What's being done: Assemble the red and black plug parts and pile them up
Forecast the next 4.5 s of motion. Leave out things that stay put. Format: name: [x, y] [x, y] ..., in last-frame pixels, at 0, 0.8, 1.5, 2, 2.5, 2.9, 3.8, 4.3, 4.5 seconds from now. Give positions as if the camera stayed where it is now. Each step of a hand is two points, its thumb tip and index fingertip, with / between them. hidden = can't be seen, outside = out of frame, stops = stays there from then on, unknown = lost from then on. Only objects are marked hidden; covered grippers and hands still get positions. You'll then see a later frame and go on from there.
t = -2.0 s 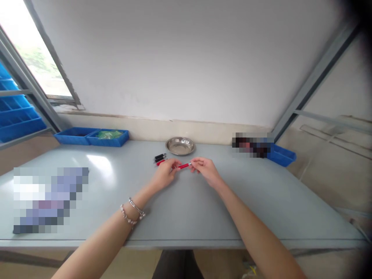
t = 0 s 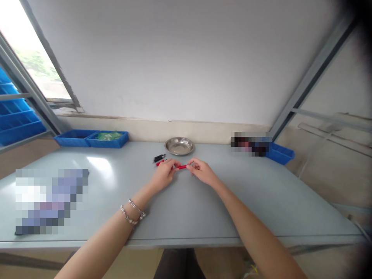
red plug barrel: [182, 167] [182, 167] [182, 167] [183, 167] [182, 167] [183, 167] [176, 168] [165, 164] [166, 164]
small silver metal tip: hidden [189, 166] [189, 166] [189, 167] [189, 166] [189, 166] [182, 166] [169, 162] [170, 162]
left hand: [177, 168]/[180, 168] [178, 169]/[180, 168] [177, 168]/[180, 168] [178, 169]/[180, 167] [178, 169]/[180, 167] [180, 170]/[181, 166] [175, 171]/[175, 169] [164, 167]/[163, 166] [164, 167]/[163, 167]

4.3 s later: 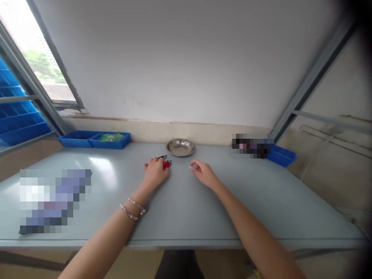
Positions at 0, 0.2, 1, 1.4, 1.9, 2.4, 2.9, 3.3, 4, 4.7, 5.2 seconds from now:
left hand: [166, 168]/[165, 167] [166, 168]/[165, 168] [166, 166]/[166, 166] [166, 166]/[166, 166] [161, 163]/[162, 162] [155, 161]/[154, 161] [155, 160]/[154, 162] [163, 162]/[163, 163] [166, 167]/[163, 165] [166, 166]/[164, 167] [171, 167]/[170, 167]

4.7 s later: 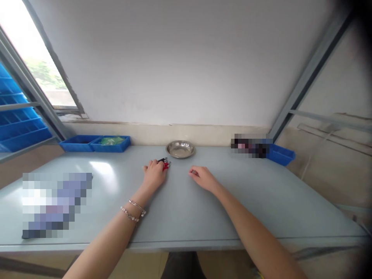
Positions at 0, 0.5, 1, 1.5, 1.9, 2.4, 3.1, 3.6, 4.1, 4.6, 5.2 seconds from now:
red plug barrel: [166, 167] [170, 168] [181, 172] [184, 169] stops
small silver metal tip: [170, 165] [176, 166] [187, 172] [191, 167] [194, 166] hidden hidden hidden hidden hidden hidden
left hand: [166, 168]/[164, 169] [171, 169]/[170, 169] [182, 174]/[183, 173] [184, 173]/[181, 168] [182, 171]/[181, 171] stops
right hand: [191, 174]/[189, 176] [190, 173]/[189, 176] [186, 171]/[187, 176] [189, 164]/[192, 174] [192, 161]/[194, 173] [191, 164]/[192, 171] [190, 164]/[191, 170] [190, 166]/[190, 171] [191, 165]/[193, 171] stops

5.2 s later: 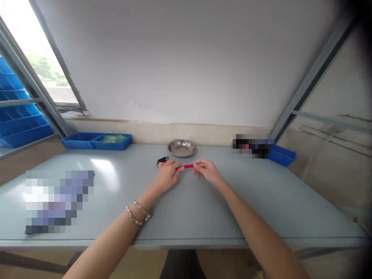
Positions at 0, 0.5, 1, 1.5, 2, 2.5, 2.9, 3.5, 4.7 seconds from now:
red plug barrel: [188, 166] [188, 166] [188, 166] [188, 166] [187, 166] [156, 151] [153, 159] [156, 160] hidden
left hand: [184, 168]/[182, 171] [183, 168]/[181, 173] [184, 167]/[182, 172] [184, 168]/[183, 172] [183, 167]/[182, 171] [154, 154]/[153, 160] [150, 159]/[150, 166] [154, 161]/[152, 162] [167, 166]/[166, 166]
right hand: [194, 165]/[195, 168] [194, 166]/[194, 164] [194, 164]/[196, 165] [194, 165]/[197, 166] [202, 167]/[200, 169] [202, 171]/[200, 173] stops

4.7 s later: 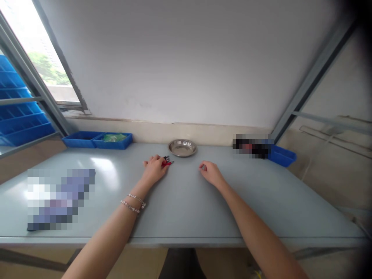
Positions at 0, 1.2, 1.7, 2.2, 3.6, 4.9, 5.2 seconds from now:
red plug barrel: [166, 164] [190, 168] [190, 166] [189, 165] [188, 163] [155, 159] [156, 159]
left hand: [168, 166]/[166, 165] [187, 172]/[184, 169] [185, 169]/[184, 171] [183, 166]/[183, 170] [181, 166]/[181, 168] [151, 160]/[151, 161] [158, 159]/[157, 159]
right hand: [201, 170]/[199, 170] [194, 161]/[198, 171] [195, 160]/[199, 171] [194, 163]/[196, 166] [197, 161]/[198, 163] [201, 171]/[199, 171] [202, 171]/[200, 171]

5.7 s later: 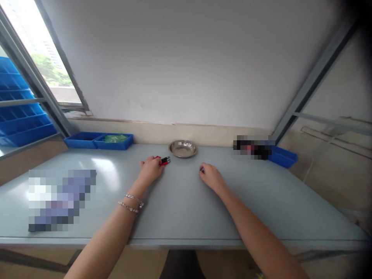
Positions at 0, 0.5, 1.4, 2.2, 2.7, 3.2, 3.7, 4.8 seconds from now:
red plug barrel: [165, 164] [166, 163] [188, 169] [191, 166] stops
left hand: [163, 166]/[161, 165] [163, 165]/[162, 166] [185, 172]/[185, 170] [185, 169]/[184, 172] [186, 168]/[184, 172] [185, 168]/[184, 172] [185, 167]/[183, 175] [186, 168]/[182, 176]
right hand: [202, 172]/[201, 171] [203, 172]/[200, 171] [193, 166]/[194, 172] [195, 162]/[199, 170] [196, 161]/[198, 172] [196, 161]/[197, 169] [195, 162]/[198, 167] [196, 163]/[195, 165]

